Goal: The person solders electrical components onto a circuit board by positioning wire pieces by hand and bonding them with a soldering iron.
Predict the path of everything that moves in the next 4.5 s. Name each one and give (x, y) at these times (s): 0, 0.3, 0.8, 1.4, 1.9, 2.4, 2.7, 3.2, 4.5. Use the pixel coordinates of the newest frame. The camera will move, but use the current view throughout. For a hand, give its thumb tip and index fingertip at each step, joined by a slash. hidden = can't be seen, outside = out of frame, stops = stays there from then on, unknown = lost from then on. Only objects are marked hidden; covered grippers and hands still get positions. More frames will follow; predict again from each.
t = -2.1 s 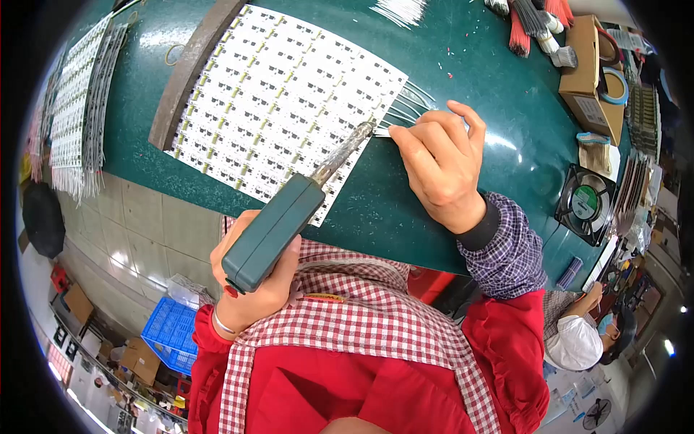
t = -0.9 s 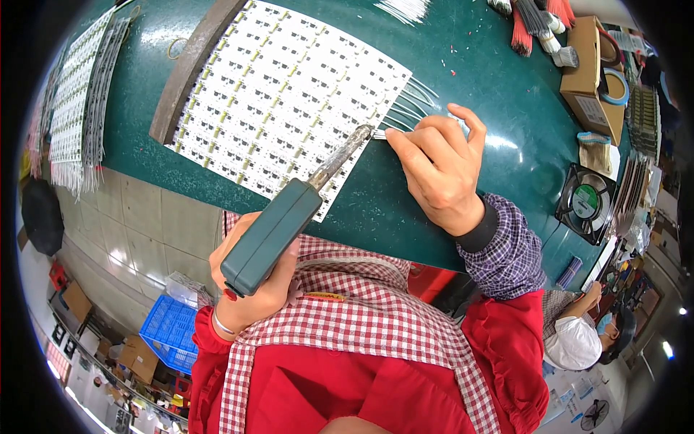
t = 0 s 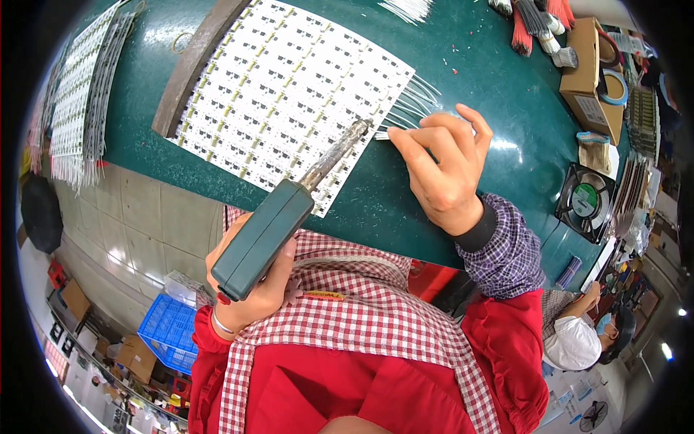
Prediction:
small bunch of white wires: (383, 135) (378, 136) (378, 136) (376, 137) (378, 140) (377, 139) (377, 140) (377, 142) (371, 146)
left hand: (285, 247)/(280, 225) (286, 249)/(281, 228) (288, 248)/(287, 234) (287, 250)/(285, 234) (287, 249)/(285, 233) (286, 254)/(281, 235) (285, 254)/(278, 232) (287, 252)/(282, 237) (286, 258)/(281, 243)
right hand: (402, 146)/(398, 134) (396, 149)/(392, 141) (397, 148)/(392, 140) (399, 149)/(385, 140) (396, 151)/(391, 142) (396, 151)/(390, 142) (395, 151)/(391, 143) (400, 153)/(388, 144) (391, 162)/(383, 151)

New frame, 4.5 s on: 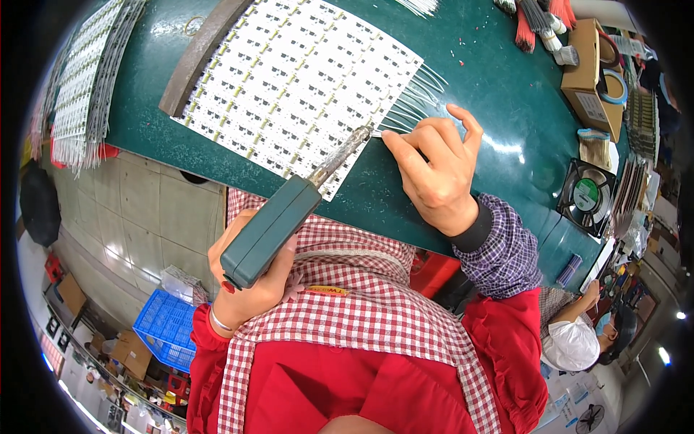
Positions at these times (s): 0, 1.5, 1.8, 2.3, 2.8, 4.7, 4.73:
green soldering gun: (284, 216) (280, 220) (273, 225) (280, 221) (273, 227) (264, 232) (264, 232)
left hand: (288, 245)/(283, 230) (286, 245)/(282, 233) (281, 251)/(276, 234) (286, 245)/(282, 234) (281, 252)/(274, 232) (276, 254)/(270, 240) (276, 254)/(270, 240)
right hand: (397, 150)/(390, 138) (393, 155)/(388, 146) (396, 154)/(385, 144) (396, 154)/(385, 143) (392, 159)/(386, 150) (390, 158)/(379, 147) (390, 157)/(379, 147)

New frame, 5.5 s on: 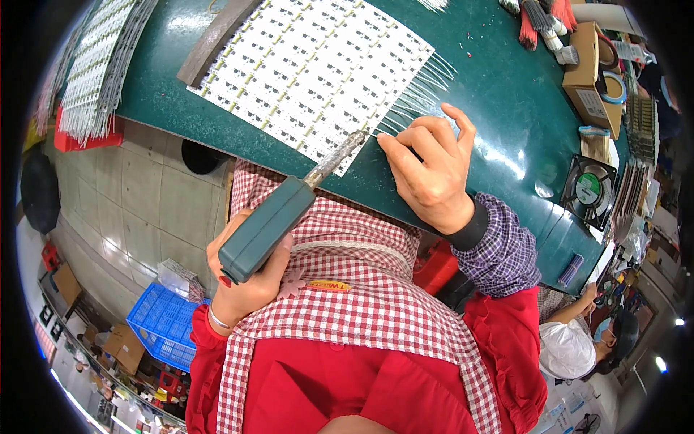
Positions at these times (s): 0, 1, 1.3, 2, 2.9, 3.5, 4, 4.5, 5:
green soldering gun: (279, 215) (257, 168) (260, 152) (249, 137) (220, 177) (261, 219) (275, 223) (271, 225) (264, 228)
small bunch of white wires: hidden hidden hidden outside (396, 110) (375, 149) (374, 150) (373, 149) (380, 153)
left hand: (284, 243)/(280, 229) (277, 199)/(264, 181) (281, 190)/(272, 180) (276, 173)/(264, 144) (252, 227)/(233, 182) (281, 249)/(270, 232) (284, 249)/(279, 235) (283, 251)/(276, 236) (280, 252)/(271, 235)
right hand: (393, 149)/(384, 139) (426, 14)/(432, 4) (430, 15)/(432, 17) (434, 8)/(434, 7) (410, 123)/(412, 115) (393, 163)/(387, 151) (392, 164)/(387, 152) (392, 168)/(387, 152) (401, 173)/(393, 156)

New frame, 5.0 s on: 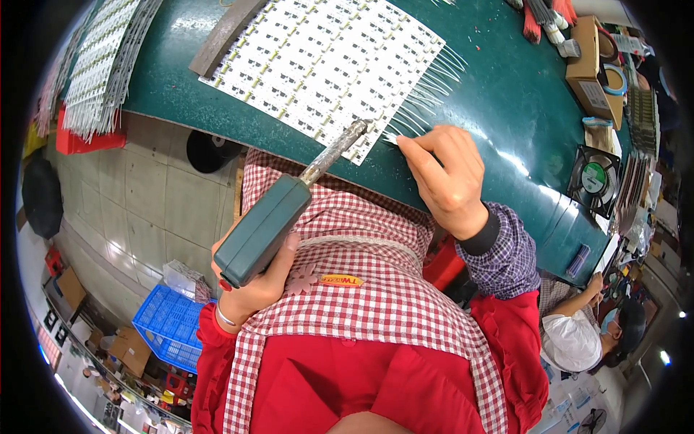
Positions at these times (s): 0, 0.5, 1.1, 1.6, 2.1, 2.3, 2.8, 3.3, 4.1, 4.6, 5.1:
green soldering gun: (274, 216) (281, 215) (287, 211) (277, 219) (285, 218) (277, 221) (269, 224) (274, 224) (275, 223) (280, 223) (282, 221)
small bunch of white wires: (393, 138) (381, 140) (381, 140) (384, 141) (383, 144) (383, 144) (394, 156) (378, 152) stops
right hand: (413, 158)/(406, 140) (401, 156)/(393, 140) (400, 158)/(394, 140) (403, 158)/(397, 143) (403, 159)/(394, 145) (403, 160)/(395, 143) (411, 169)/(405, 156) (394, 166)/(387, 154) stops

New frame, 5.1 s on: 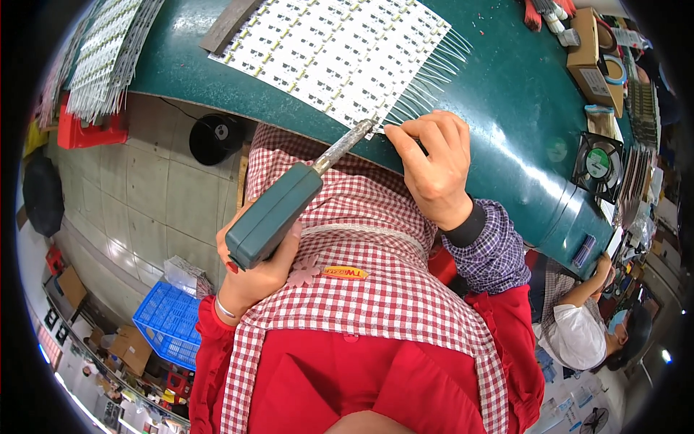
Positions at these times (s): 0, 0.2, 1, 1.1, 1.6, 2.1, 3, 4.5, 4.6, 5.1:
green soldering gun: (285, 202) (275, 207) (285, 205) (283, 206) (272, 213) (281, 211) hidden (266, 203) (265, 203) (257, 206)
small bunch of white wires: (382, 129) (382, 129) (379, 133) (380, 133) (382, 137) (380, 136) (391, 134) (360, 125) stops
left hand: (294, 228)/(289, 215) (291, 232)/(283, 216) (292, 232)/(288, 218) (291, 233)/(286, 218) (287, 237)/(279, 218) (289, 238)/(285, 222) (57, 324)/(47, 321) (275, 231)/(268, 212) stops
right hand: (400, 145)/(393, 129) (399, 146)/(395, 129) (396, 148)/(392, 135) (397, 148)/(391, 135) (397, 150)/(392, 137) (396, 152)/(389, 140) (407, 147)/(396, 136) (374, 137)/(368, 125) (374, 137)/(368, 126) (380, 135)/(375, 122)

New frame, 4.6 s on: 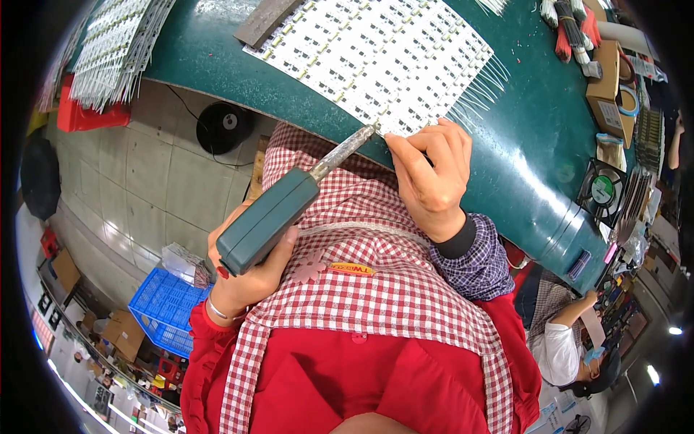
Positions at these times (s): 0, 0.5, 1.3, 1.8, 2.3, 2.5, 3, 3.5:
green soldering gun: (281, 206) (273, 209) (269, 211) (280, 208) (266, 211) (265, 210) (283, 204) (272, 210)
small bunch of white wires: (384, 136) (390, 136) (388, 134) (387, 135) (390, 137) (407, 143) (393, 130) hidden
right hand: (396, 148)/(394, 138) (402, 147)/(402, 136) (402, 143)/(400, 132) (401, 144)/(399, 135) (409, 151)/(404, 141) (421, 158)/(420, 147) (402, 142)/(403, 134) unknown

